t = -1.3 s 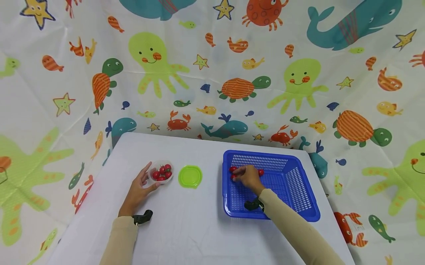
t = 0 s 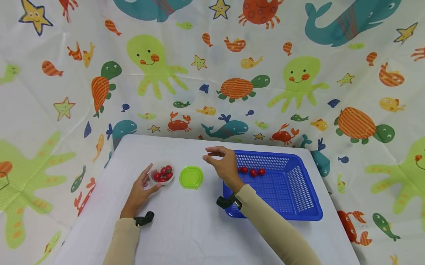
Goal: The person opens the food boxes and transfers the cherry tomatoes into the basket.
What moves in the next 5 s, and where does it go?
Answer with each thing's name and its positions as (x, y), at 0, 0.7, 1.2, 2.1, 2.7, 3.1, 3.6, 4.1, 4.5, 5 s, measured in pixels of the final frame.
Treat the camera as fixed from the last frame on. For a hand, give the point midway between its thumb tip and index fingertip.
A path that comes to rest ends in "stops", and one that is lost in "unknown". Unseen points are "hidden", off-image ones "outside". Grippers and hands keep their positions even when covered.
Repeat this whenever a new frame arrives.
red cherry tomato: (169, 169) (169, 169) (169, 169) (169, 169) (165, 171) (165, 171) (165, 171) (165, 171) (171, 164) (182, 161)
right hand: (201, 152) (177, 160) (169, 164) (161, 169) (160, 169) (161, 168) (163, 168) (164, 166) (169, 162) (181, 160)

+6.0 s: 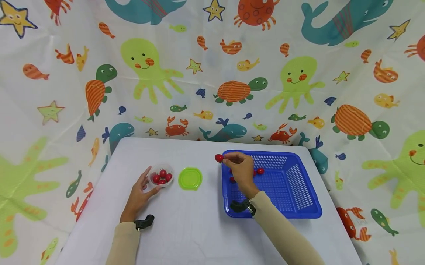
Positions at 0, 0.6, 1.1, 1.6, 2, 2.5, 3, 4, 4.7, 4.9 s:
red cherry tomato: (219, 158) (235, 167) (243, 175) (246, 181) stops
right hand: (220, 157) (237, 165) (244, 174) (247, 179) (246, 179) (241, 168) (221, 162) (185, 164) (172, 164) (169, 165)

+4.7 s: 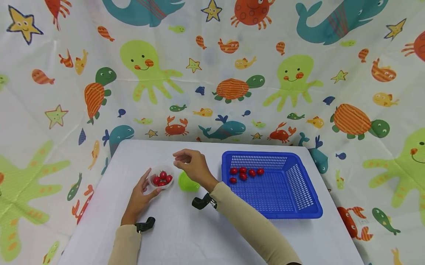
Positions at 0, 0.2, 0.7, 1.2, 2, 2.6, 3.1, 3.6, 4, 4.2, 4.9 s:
red cherry tomato with green stem: (157, 180) (157, 180) (157, 180) (157, 180) (157, 180) (156, 179) (156, 179) (154, 179) (155, 178) (157, 176) (162, 174)
right hand: (169, 159) (166, 160) (160, 165) (154, 172) (151, 179) (151, 178) (150, 181) (148, 181) (148, 180) (149, 178) (155, 173)

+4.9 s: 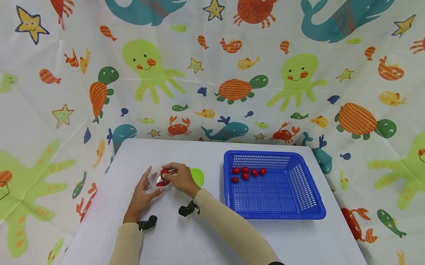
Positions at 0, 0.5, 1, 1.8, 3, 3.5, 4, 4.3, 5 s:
red cherry tomato with green stem: (164, 172) (174, 166) (185, 162) (210, 162) (242, 168) (245, 176) (246, 180) (247, 183) (248, 184)
right hand: (157, 171) (168, 165) (180, 162) (206, 162) (240, 169) (243, 177) (245, 181) (246, 183) (250, 182)

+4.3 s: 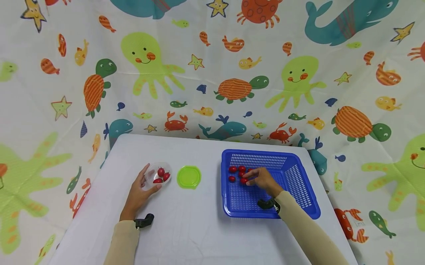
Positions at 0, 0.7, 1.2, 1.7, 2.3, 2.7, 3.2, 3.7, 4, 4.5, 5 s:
right hand: (243, 182) (247, 181) (239, 168) (219, 161) (197, 159) (184, 160) (173, 165) (166, 168) (163, 169) (157, 171) (152, 175)

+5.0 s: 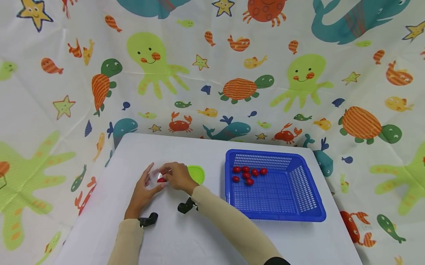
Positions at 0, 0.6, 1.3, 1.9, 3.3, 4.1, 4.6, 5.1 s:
red cherry tomato: (161, 180) (159, 179) (160, 179) (159, 177) (174, 165) (186, 160) (206, 157) (223, 160)
right hand: (156, 175) (152, 178) (152, 178) (151, 179) (166, 163) (181, 158) (201, 155) (218, 158)

